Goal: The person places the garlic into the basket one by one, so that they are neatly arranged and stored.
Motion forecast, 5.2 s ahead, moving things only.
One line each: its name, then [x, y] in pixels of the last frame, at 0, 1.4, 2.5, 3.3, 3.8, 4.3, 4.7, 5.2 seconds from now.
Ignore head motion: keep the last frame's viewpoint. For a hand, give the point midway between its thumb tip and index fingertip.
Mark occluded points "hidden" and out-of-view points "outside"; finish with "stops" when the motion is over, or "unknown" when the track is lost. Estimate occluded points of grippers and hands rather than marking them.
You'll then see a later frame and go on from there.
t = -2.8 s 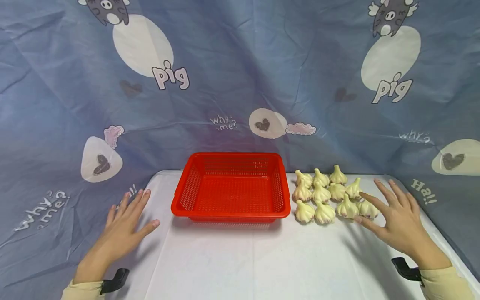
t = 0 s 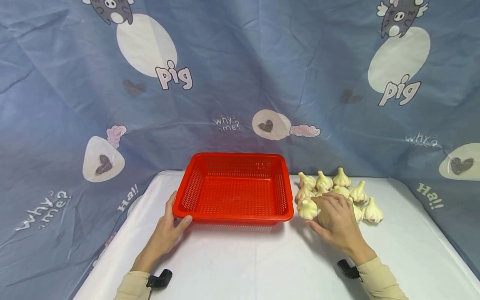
white garlic bulb: [307, 209] [270, 172] [240, 153] [215, 162] [214, 168] [213, 175] stops
right hand: [304, 210] [268, 175] [237, 155] [212, 165] [210, 170] [209, 178] stops

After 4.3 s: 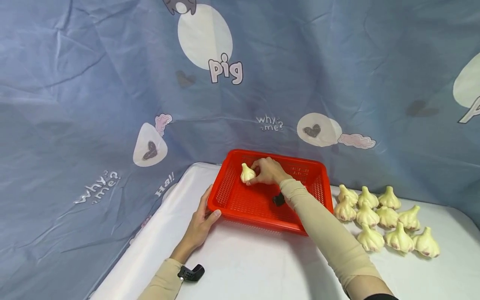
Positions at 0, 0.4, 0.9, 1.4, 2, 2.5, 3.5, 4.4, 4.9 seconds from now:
right hand: [243, 177] [243, 178] [243, 178] [243, 178] [243, 175] [262, 161] [349, 196] [373, 240] [375, 244]

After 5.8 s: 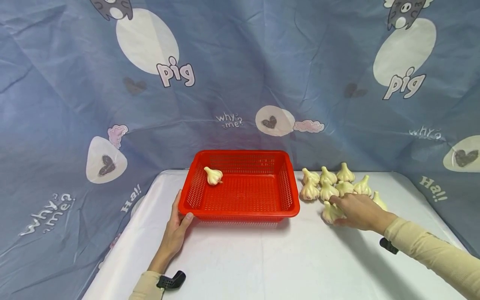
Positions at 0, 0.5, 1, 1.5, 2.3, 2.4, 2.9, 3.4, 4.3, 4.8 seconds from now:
white garlic bulb: [333, 214] [330, 213] [330, 200] [314, 190] [296, 171] [292, 171] [282, 166] [267, 164] [239, 165] [230, 166]
right hand: [329, 216] [325, 212] [324, 202] [311, 191] [293, 172] [290, 171] [279, 167] [263, 165] [235, 167] [226, 166]

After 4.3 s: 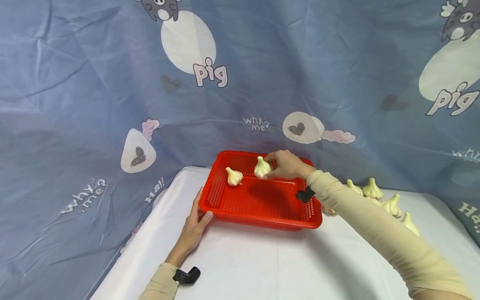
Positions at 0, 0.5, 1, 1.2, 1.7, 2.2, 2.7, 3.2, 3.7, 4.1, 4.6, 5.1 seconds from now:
white garlic bulb: [263, 169] [252, 169] [253, 173] [253, 175] stops
right hand: [258, 170] [248, 169] [249, 174] [249, 176] [248, 180] [247, 180] [247, 180] [247, 181] [250, 177] [263, 170] [297, 168] [332, 182]

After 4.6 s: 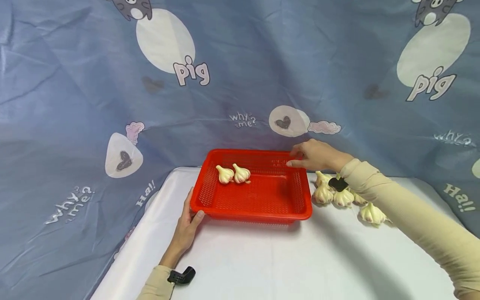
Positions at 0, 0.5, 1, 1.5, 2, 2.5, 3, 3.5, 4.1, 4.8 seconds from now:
white garlic bulb: [372, 214] [372, 214] [372, 214] [372, 214] [371, 213] [370, 215] [369, 214] [363, 200] [344, 174] [302, 161]
right hand: [285, 162] [320, 173] [353, 188] [366, 203] [364, 216] [363, 214] [363, 215] [360, 203] [339, 175] [297, 161]

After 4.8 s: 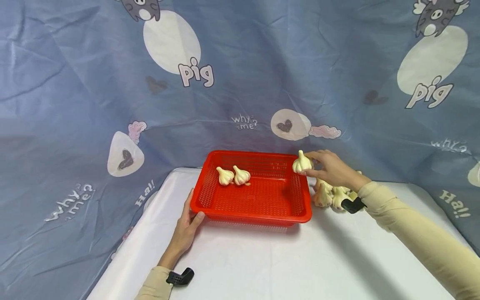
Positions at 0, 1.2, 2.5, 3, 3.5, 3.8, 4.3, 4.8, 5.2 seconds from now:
white garlic bulb: [302, 164] [271, 158] [262, 172] [262, 174] [259, 176] stops
right hand: [298, 164] [267, 158] [256, 172] [256, 174] [254, 177] [253, 178] [253, 179] [255, 179] [261, 175]

